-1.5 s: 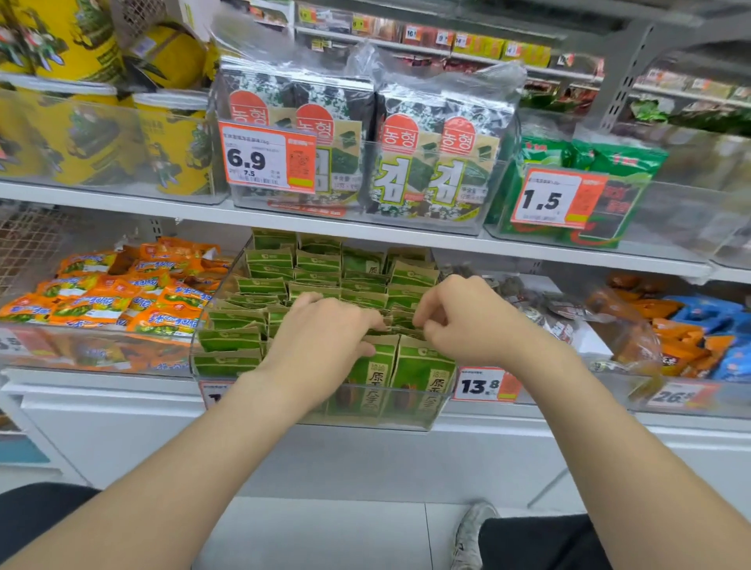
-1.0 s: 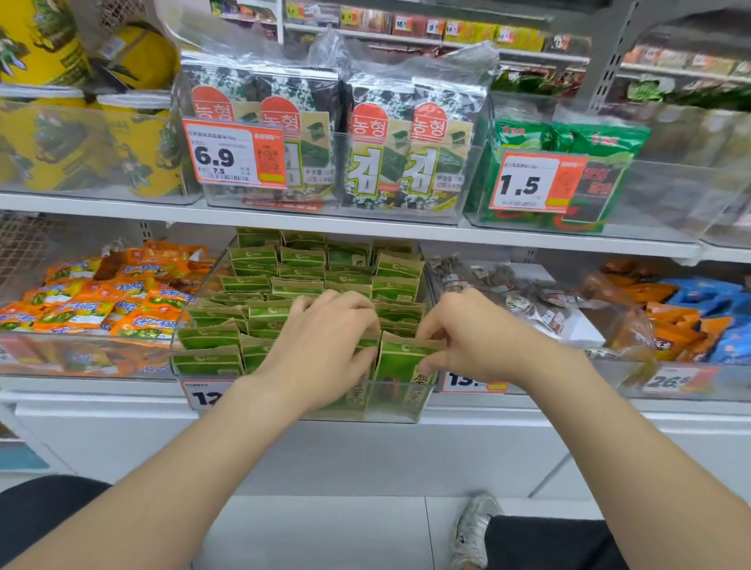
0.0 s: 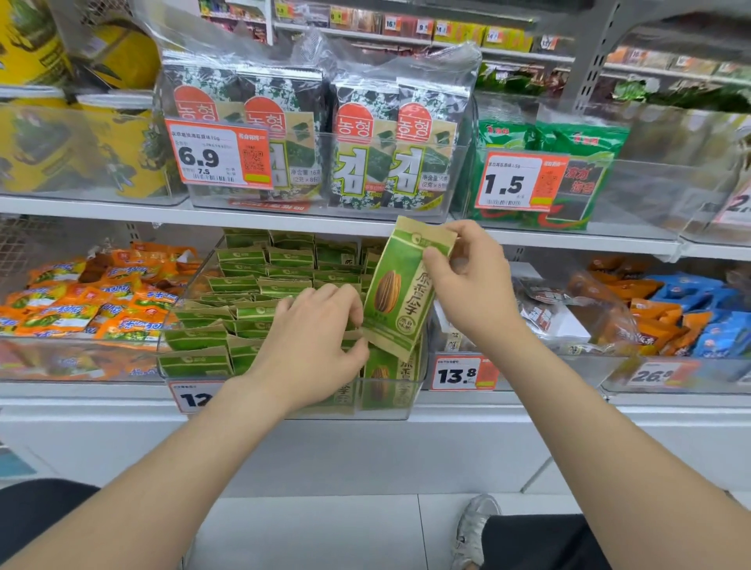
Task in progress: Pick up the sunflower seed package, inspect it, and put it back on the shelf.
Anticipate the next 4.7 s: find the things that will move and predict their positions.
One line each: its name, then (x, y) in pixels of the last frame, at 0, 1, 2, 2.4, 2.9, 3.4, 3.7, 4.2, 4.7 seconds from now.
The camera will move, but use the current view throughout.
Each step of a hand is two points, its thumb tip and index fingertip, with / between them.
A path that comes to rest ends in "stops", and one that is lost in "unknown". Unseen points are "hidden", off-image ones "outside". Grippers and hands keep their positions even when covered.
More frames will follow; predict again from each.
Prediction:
green sunflower seed packet: (406, 288) (409, 296) (381, 241) (390, 242) (382, 237) (402, 259) (387, 240) (399, 254) (376, 300)
left hand: (372, 331)/(361, 321) (410, 237)/(405, 255) (384, 243)/(370, 238) (375, 269)/(374, 230) (367, 264)/(366, 231) (390, 294)/(387, 248) (362, 274)/(364, 249) (381, 282)/(384, 265) (371, 247)/(363, 260)
right hand: (430, 250)/(430, 242) (429, 230)/(409, 262) (392, 241)/(388, 273) (413, 252)/(389, 267) (405, 265)/(392, 280) (405, 272)/(436, 231) (419, 267)/(396, 256) (404, 274)/(403, 256) (364, 328)/(374, 268)

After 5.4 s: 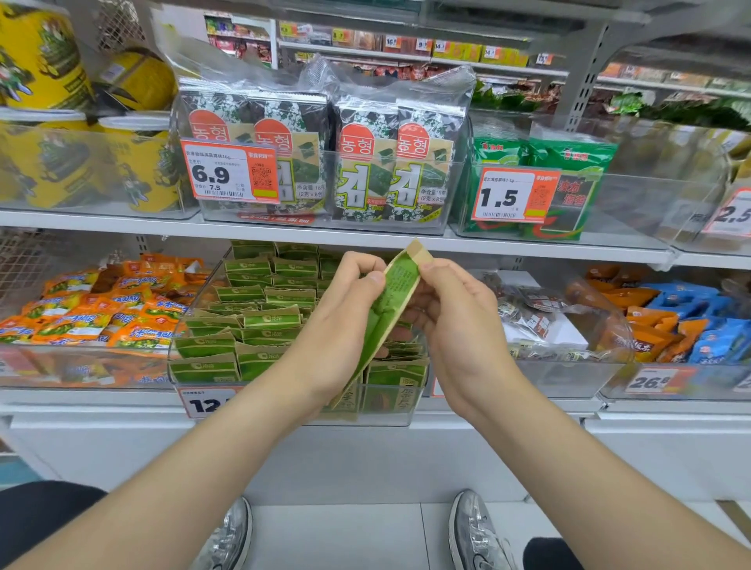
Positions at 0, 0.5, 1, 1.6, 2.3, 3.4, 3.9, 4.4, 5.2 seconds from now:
green sunflower seed packet: (381, 315) (400, 354) (405, 343) (389, 379) (394, 384) hidden hidden hidden hidden
green sunflower seed packet: hidden hidden hidden hidden hidden (408, 297) (385, 292) (383, 289) (390, 235)
left hand: (379, 274)/(392, 286) (384, 276)/(399, 315) (376, 339)/(373, 339) (372, 326)/(378, 331) (390, 351)/(390, 350) (412, 289)/(403, 262) (396, 250)/(383, 249) (379, 250)/(381, 255) (375, 283)/(369, 245)
right hand: (420, 273)/(403, 280) (411, 274)/(417, 285) (400, 289)/(414, 300) (395, 351)/(398, 356) (408, 347)/(407, 340) (447, 236)/(441, 225) (403, 254)/(389, 259) (406, 248)/(392, 260) (398, 254)/(389, 277)

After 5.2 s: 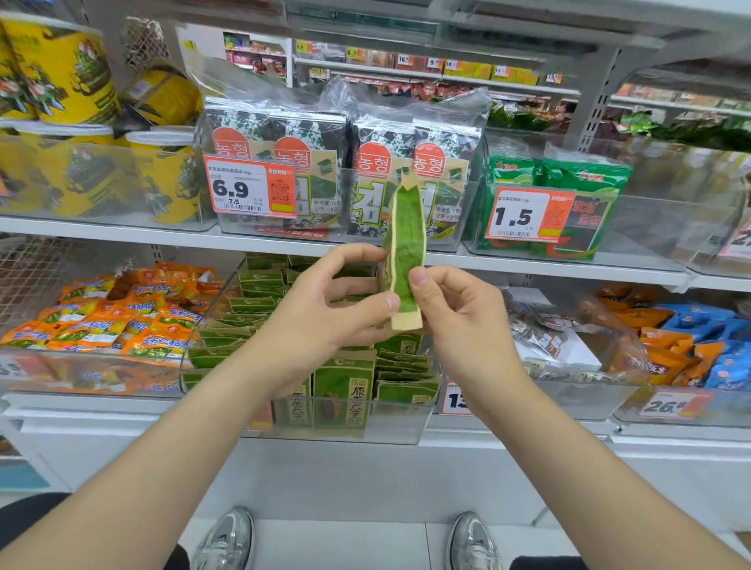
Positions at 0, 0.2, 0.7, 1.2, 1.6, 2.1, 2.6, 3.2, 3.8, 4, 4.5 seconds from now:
green sunflower seed packet: (406, 253) (407, 252) (415, 253) (390, 243) (402, 260) (386, 288) (395, 342) (383, 335) (432, 325) (425, 303) (441, 301)
left hand: (390, 301)/(385, 262) (386, 298)/(386, 261) (405, 317)/(410, 281) (370, 290)/(360, 269) (405, 303)/(396, 278) (379, 264)/(376, 269) (386, 287)/(391, 299) (380, 280)/(393, 286) (408, 358)/(427, 331) (401, 336)/(416, 309) (413, 380)/(398, 380)
right hand: (413, 272)/(404, 294) (417, 275)/(401, 292) (405, 285)/(438, 254) (422, 277)/(409, 274) (414, 283)/(409, 285) (401, 298)/(400, 307) (407, 286)/(397, 298) (413, 286)/(399, 288) (443, 263)/(460, 273) (454, 274)/(460, 261) (471, 275)/(474, 265)

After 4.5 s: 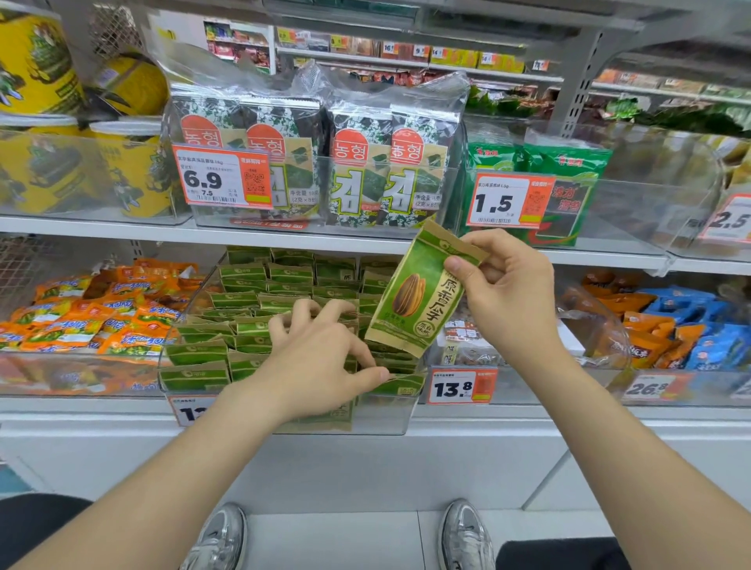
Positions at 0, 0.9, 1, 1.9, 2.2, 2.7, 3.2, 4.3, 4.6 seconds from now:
green sunflower seed packet: (422, 290) (384, 343) (385, 339) hidden hidden hidden hidden hidden hidden
green sunflower seed packet: hidden hidden hidden (390, 322) (432, 291) (380, 329) (368, 325) (360, 236) (374, 236)
left hand: (395, 370)/(382, 370) (384, 360)/(375, 323) (387, 355)/(376, 323) (393, 361)/(381, 365) (375, 344)/(373, 367) (409, 283)/(379, 283) (382, 274)/(369, 287) (383, 283)/(353, 258) (369, 286)/(356, 254)
right hand: (452, 263)/(453, 253) (395, 344)/(388, 354) (384, 324)/(396, 347) (406, 295)/(411, 292) (455, 238)/(455, 236) (413, 241)/(400, 273) (399, 253)/(369, 270) (381, 260)/(372, 283) (402, 261)/(380, 272)

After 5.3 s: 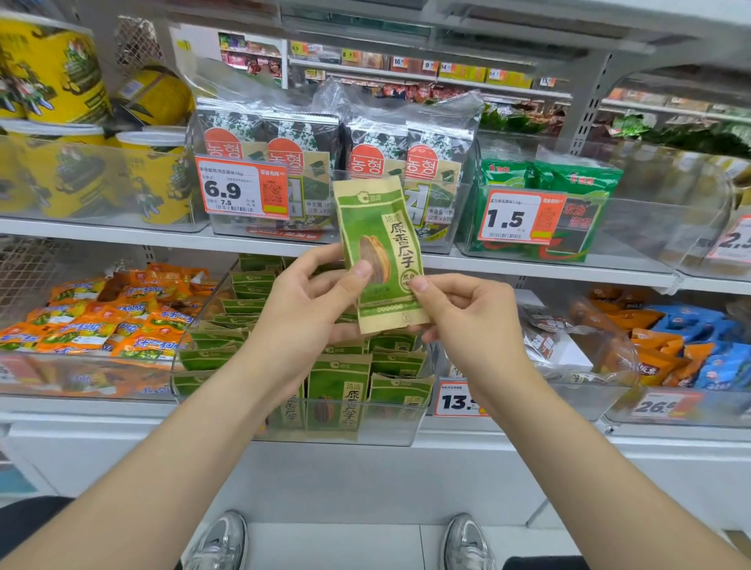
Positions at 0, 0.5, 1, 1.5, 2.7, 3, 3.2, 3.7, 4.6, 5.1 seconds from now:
green sunflower seed packet: (381, 254) (385, 240) (383, 254) (383, 293) (420, 291) (426, 300) (422, 320) (396, 357) (392, 361) hidden
left hand: (361, 268)/(362, 251) (382, 301)/(375, 240) (372, 303)/(367, 244) (389, 279)/(376, 283) (389, 324)/(416, 277) (399, 336)/(393, 315) (389, 357)/(380, 355) (401, 380)/(385, 337) (406, 380)/(386, 335) (397, 369)/(383, 327)
right hand: (419, 282)/(413, 289) (390, 296)/(383, 264) (389, 299)/(364, 283) (382, 302)/(373, 258) (397, 290)/(436, 266) (440, 279)/(462, 266) (431, 300)/(445, 285) (399, 338)/(390, 336) (400, 376)/(394, 366) (384, 362)/(382, 342)

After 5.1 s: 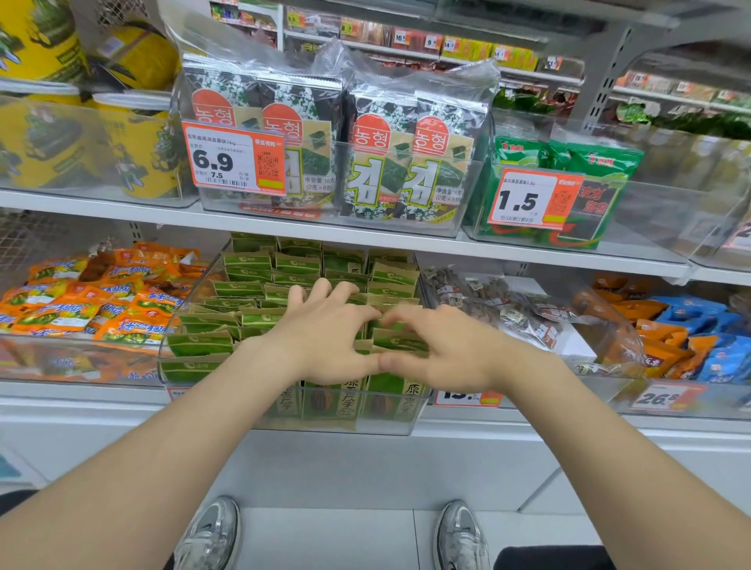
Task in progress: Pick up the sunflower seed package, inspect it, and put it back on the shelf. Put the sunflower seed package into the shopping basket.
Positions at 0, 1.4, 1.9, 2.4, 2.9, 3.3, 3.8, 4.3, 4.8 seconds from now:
green sunflower seed packet: hidden (405, 290) (400, 298) (484, 306) outside hidden hidden hidden hidden
left hand: (399, 358)/(384, 314) (379, 225)/(401, 232) (365, 232)/(386, 237) (460, 246)/(459, 281) outside unknown
right hand: (386, 350)/(383, 329) (455, 231)/(431, 239) (437, 230)/(420, 264) (522, 268)/(515, 304) outside unknown

